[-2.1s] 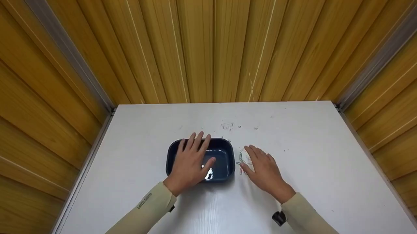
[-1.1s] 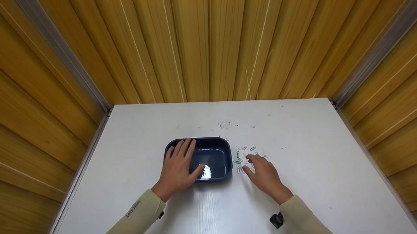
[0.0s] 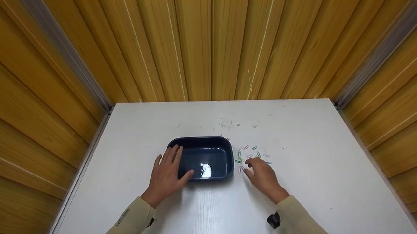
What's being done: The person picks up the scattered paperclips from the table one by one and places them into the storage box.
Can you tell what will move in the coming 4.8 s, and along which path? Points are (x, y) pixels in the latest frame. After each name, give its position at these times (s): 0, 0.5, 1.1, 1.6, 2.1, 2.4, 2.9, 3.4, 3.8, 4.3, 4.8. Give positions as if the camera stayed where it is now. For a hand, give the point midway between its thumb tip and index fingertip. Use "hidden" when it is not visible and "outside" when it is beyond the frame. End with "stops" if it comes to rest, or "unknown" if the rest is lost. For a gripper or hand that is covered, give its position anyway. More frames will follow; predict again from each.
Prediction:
blue paperclip: (243, 168) (243, 168) (243, 168) (244, 168) (243, 168) (242, 168) (242, 170) (245, 171) (244, 167) (240, 162) (236, 159)
left hand: (190, 161) (185, 163) (180, 164) stops
right hand: (248, 169) (247, 170) (246, 171) (246, 171) (246, 172) (247, 171) (248, 173) (248, 173) (247, 169) (243, 164) (239, 160)

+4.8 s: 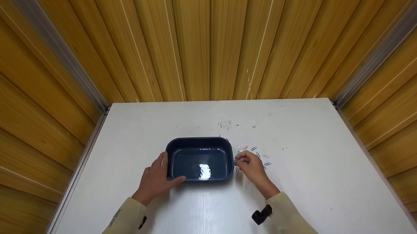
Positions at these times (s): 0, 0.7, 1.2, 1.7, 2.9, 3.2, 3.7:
blue paperclip: (235, 161) (226, 160) (221, 160) (218, 160) hidden hidden hidden
right hand: (238, 162) (231, 159) (226, 159) (222, 159) (235, 154) (238, 156) (240, 159)

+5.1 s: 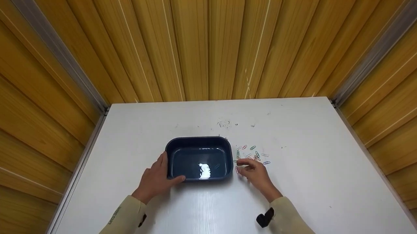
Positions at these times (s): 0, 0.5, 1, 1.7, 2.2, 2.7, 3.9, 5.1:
red paperclip: (237, 170) (237, 170) (237, 170) (237, 170) (237, 170) (238, 170) (238, 167) (233, 158)
right hand: (241, 168) (240, 171) (240, 172) (239, 171) (240, 171) (240, 174) (242, 169) (236, 159)

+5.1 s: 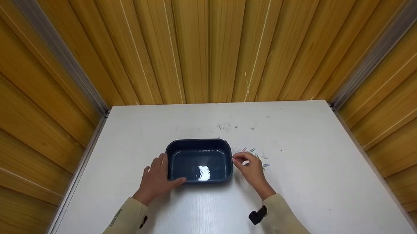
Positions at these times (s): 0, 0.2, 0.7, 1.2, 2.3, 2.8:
red paperclip: (233, 160) (230, 160) (223, 162) (221, 162) (219, 170) (219, 170)
right hand: (236, 161) (234, 161) (228, 161) (226, 161) (231, 158) (236, 159)

